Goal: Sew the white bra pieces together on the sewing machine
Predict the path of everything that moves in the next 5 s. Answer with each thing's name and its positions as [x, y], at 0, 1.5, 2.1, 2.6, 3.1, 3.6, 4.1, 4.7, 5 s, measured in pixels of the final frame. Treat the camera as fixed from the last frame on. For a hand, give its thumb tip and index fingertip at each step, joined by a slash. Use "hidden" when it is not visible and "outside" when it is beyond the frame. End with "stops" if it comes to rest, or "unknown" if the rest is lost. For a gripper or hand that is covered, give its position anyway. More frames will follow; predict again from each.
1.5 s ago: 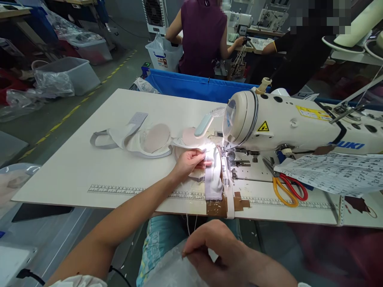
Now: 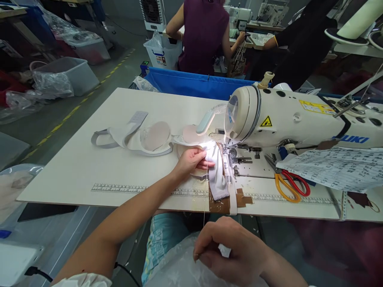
hand needle with white thread: [196, 255] [211, 159] stops
right hand: [205, 257]/[196, 264] [213, 162]/[213, 166] [213, 161]/[212, 165] stops

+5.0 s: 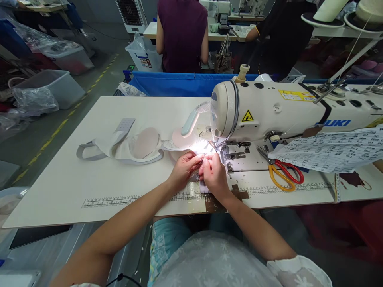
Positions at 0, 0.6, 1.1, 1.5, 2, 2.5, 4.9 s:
hand needle with white thread: [204, 157] [203, 158] [201, 159] [203, 159] [211, 153] [210, 152] [269, 162]
right hand: [204, 159]/[205, 162] [202, 160]/[203, 162] [200, 162]/[202, 170] [203, 160]/[203, 167] [212, 154]/[209, 156] [209, 153]/[211, 156] [274, 160]/[275, 162]

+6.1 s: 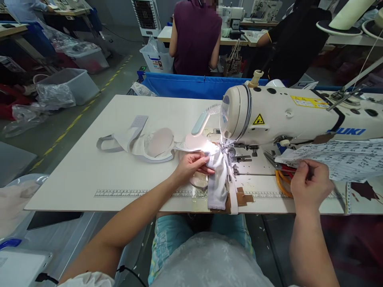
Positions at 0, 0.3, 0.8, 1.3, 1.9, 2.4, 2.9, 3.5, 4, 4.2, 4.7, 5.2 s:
hand needle with white thread: [299, 163] [302, 162] [264, 163] [215, 157] [213, 160] [214, 162] stops
right hand: [302, 165]/[302, 161] [304, 165]/[305, 160] [258, 169]/[255, 163] [221, 160]/[216, 160] [216, 162]/[215, 164] [218, 164]/[215, 165] stops

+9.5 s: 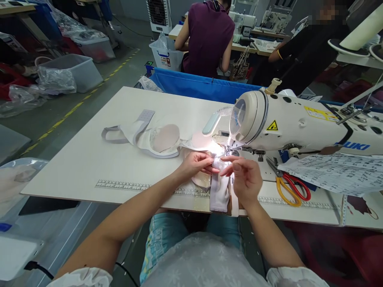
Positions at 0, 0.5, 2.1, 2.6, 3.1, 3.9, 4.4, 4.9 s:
hand needle with white thread: [223, 159] [250, 198] [224, 165] [290, 185] [250, 172] [218, 162] stops
right hand: [235, 167]/[233, 166] [254, 202]/[250, 203] [230, 172]/[223, 168] [311, 179]/[312, 172] unknown

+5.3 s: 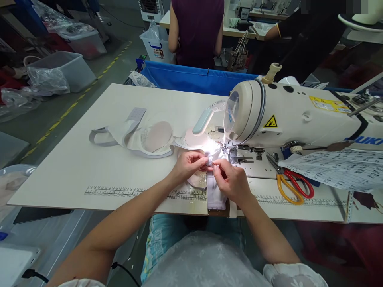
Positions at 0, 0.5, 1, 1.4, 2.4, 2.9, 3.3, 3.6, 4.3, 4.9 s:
right hand: [217, 167]/[213, 168] [218, 168]/[213, 168] [217, 168]/[214, 169] [214, 166]/[213, 171] [209, 163]/[210, 169] stops

